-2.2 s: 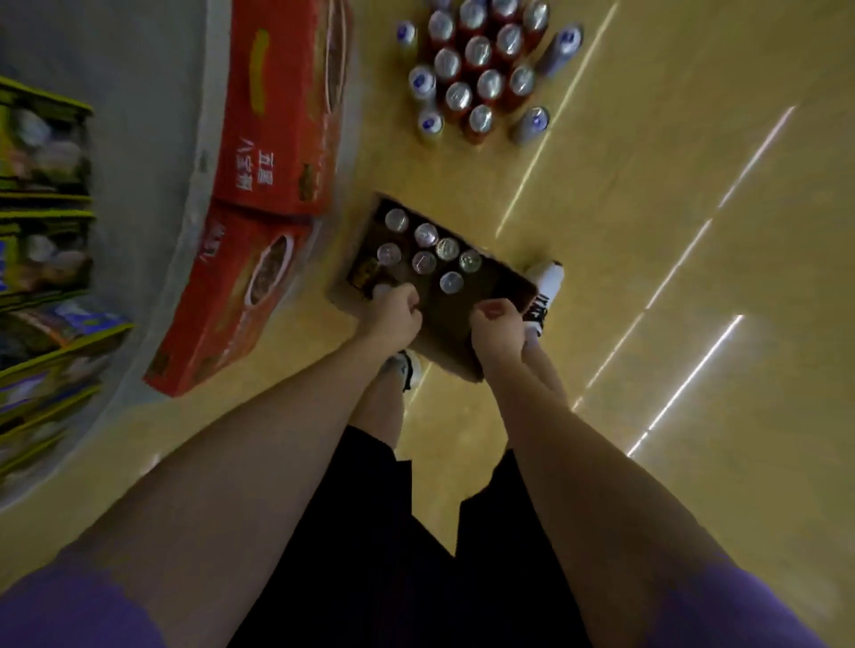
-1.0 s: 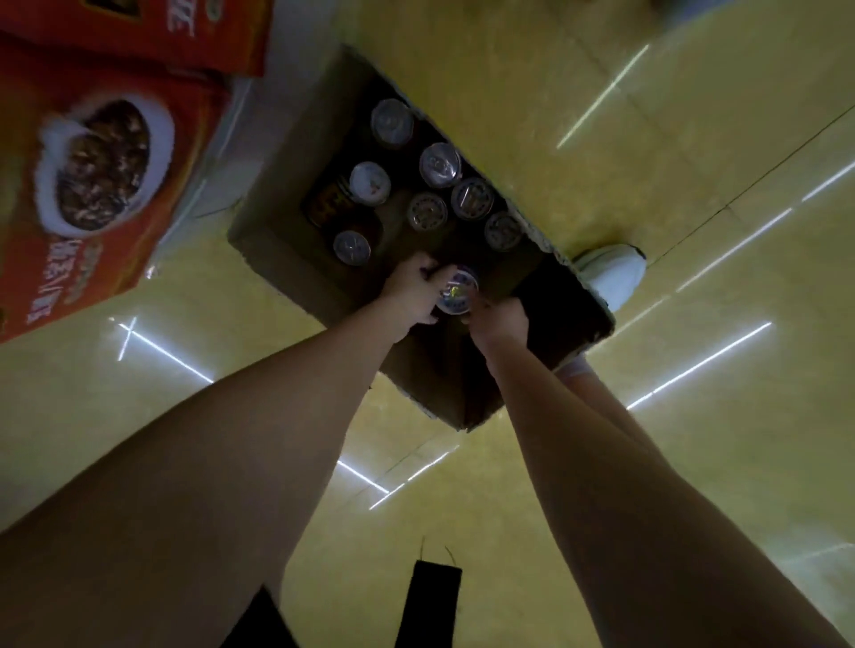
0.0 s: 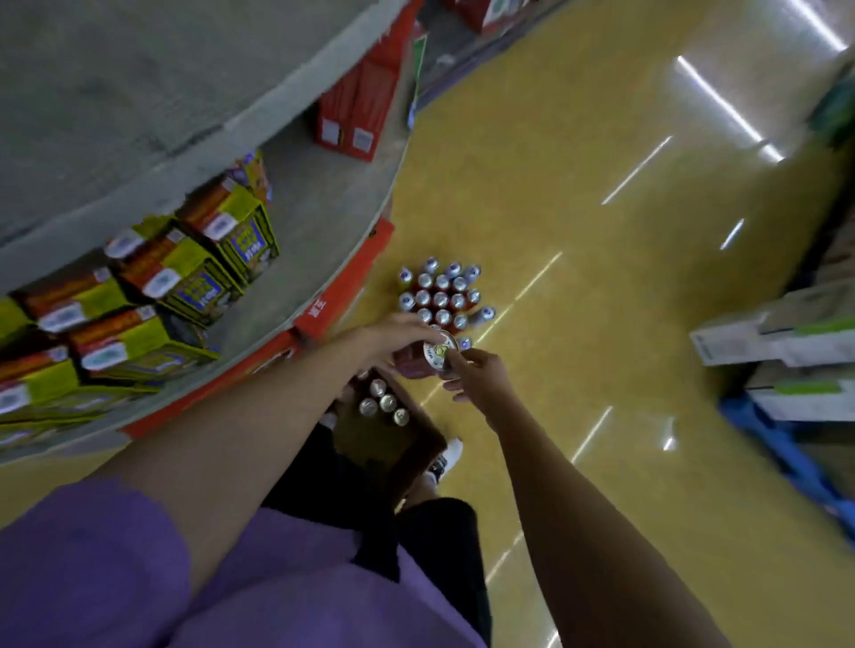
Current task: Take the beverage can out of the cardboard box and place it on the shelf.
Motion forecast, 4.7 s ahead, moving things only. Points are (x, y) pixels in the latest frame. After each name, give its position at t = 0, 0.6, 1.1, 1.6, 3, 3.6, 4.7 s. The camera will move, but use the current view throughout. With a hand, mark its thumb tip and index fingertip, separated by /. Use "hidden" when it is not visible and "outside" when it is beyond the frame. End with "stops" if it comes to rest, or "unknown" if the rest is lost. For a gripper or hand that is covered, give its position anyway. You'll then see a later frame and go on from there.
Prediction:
red can with blue-white label: (425, 355) (470, 347) (460, 373) (245, 355) outside outside outside
left hand: (446, 339)/(435, 341) (508, 323)/(466, 336) (541, 375)/(502, 349) (194, 512)/(250, 349) unknown
right hand: (447, 353)/(443, 368) (477, 380)/(496, 359) (461, 410)/(491, 367) (230, 501)/(281, 383) outside outside outside

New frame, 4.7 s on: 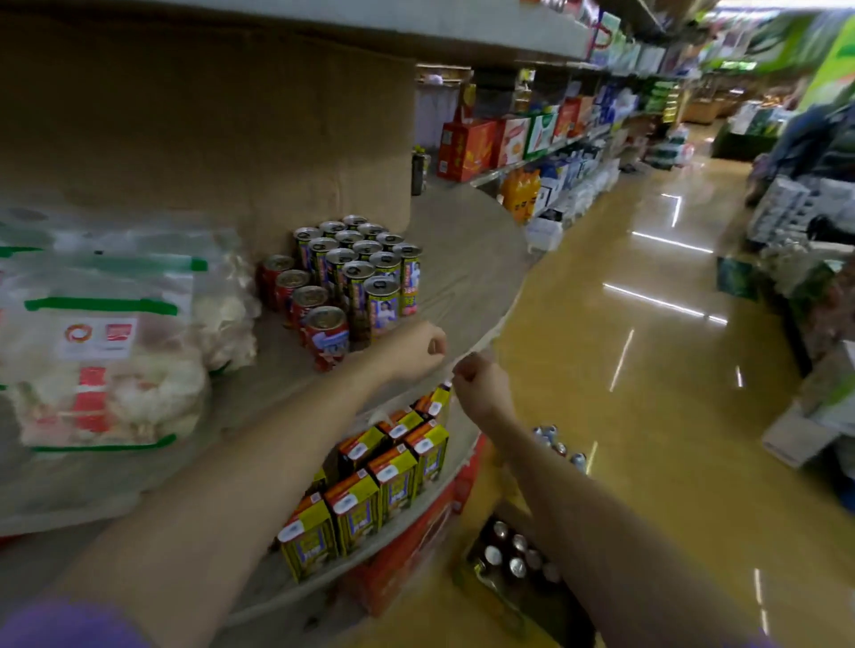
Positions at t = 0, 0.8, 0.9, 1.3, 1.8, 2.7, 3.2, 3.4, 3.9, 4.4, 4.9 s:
red cartoon-face can: (550, 573) (550, 573) (550, 573) (550, 573) (550, 573) (550, 579) (550, 582) (553, 569) (576, 474) (595, 377) (593, 308)
left hand: (437, 355)/(439, 360) (575, 436)/(576, 439) (578, 438)/(580, 441) (566, 444)/(566, 446) (557, 469)/(556, 473) (539, 564)/(535, 566) (545, 578)/(541, 576) (547, 565)/(545, 561) (582, 475)/(585, 464) (602, 387)/(598, 368) (611, 310)/(596, 301)
right hand: (460, 381)/(457, 379) (607, 452)/(604, 455) (608, 456)/(603, 459) (593, 462)/(595, 461) (590, 488)/(586, 489) (558, 572)/(556, 583) (564, 581)/(562, 585) (566, 561)/(563, 568) (585, 474)/(586, 480) (609, 371)/(608, 380) (608, 318)/(596, 316)

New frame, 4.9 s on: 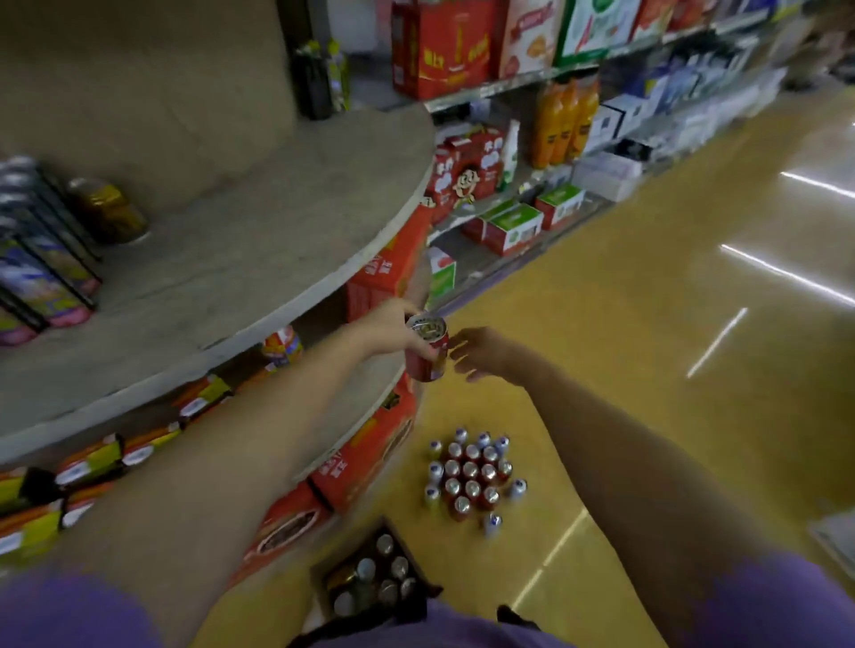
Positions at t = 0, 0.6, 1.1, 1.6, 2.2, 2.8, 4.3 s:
red cartoon-face can: (426, 347) (262, 283) (184, 273) (177, 238) (159, 191) (143, 180) (153, 194)
left hand: (437, 362)/(427, 339) (270, 293)/(247, 249) (187, 272)/(177, 248) (175, 221)/(172, 209) (137, 200)/(158, 182) (129, 183)/(144, 161) (393, 414)/(394, 425)
right hand: (458, 366)/(452, 354) (276, 327)/(274, 279) (192, 312)/(216, 270) (166, 266)/(206, 235) (157, 228)/(188, 205) (146, 210)/(174, 193) (422, 408)/(417, 411)

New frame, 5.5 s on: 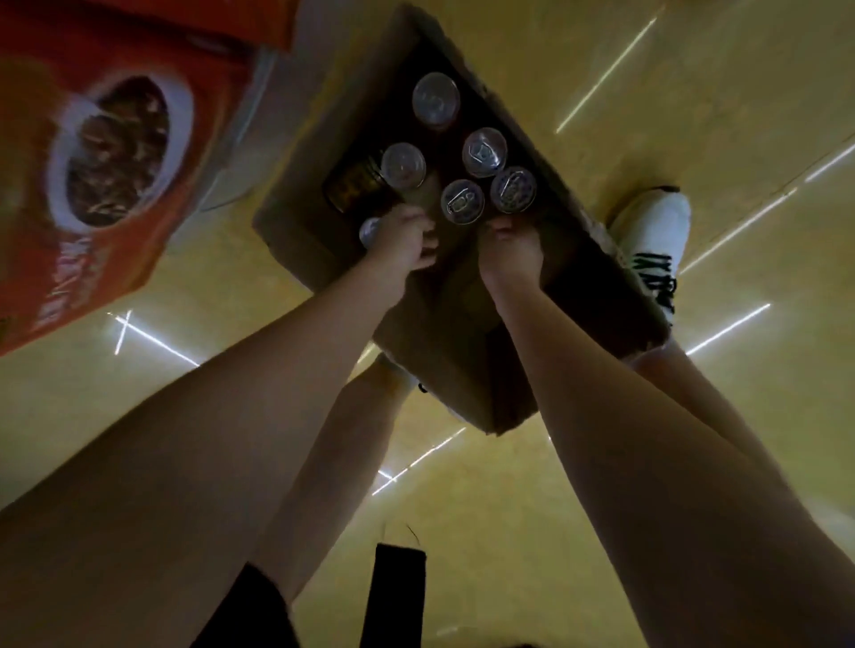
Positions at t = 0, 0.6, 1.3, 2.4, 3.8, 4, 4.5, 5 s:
red cartoon-face can: (462, 202) (458, 226) hidden hidden hidden hidden hidden hidden
left hand: (425, 227)/(426, 213) (447, 217)/(438, 216) unknown
right hand: (494, 230)/(484, 235) (468, 223)/(477, 241) unknown

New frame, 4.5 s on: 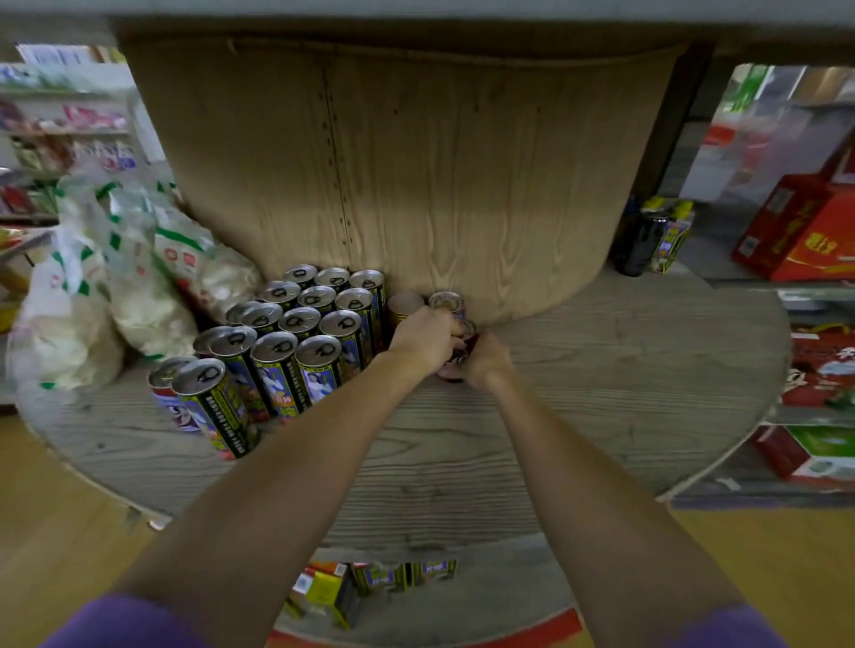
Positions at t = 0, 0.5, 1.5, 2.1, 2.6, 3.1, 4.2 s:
left hand: (454, 337)/(461, 340) (454, 351)/(454, 360) (505, 504)/(509, 533) unknown
right hand: (434, 370)/(459, 352) (478, 374)/(487, 377) (542, 554)/(548, 586) outside outside outside outside

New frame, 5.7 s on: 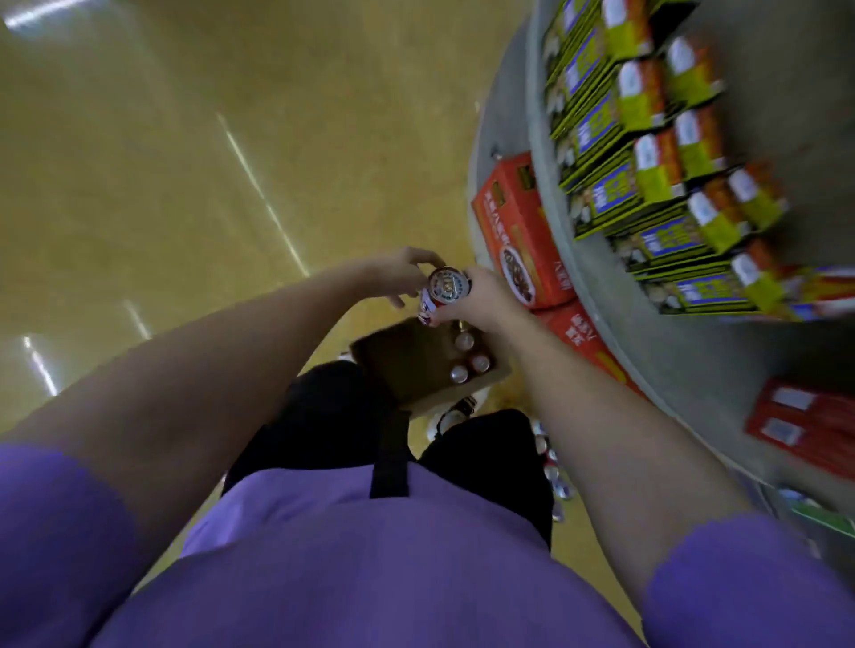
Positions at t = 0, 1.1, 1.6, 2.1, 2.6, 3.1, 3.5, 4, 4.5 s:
red cartoon-face can: (444, 291) outside outside outside outside outside outside outside hidden
left hand: (421, 287)/(441, 270) outside outside outside outside outside outside (581, 313)/(561, 323) (454, 322)/(452, 330)
right hand: (428, 319)/(452, 287) outside outside outside outside outside outside (624, 366)/(625, 372) (482, 354)/(482, 354)

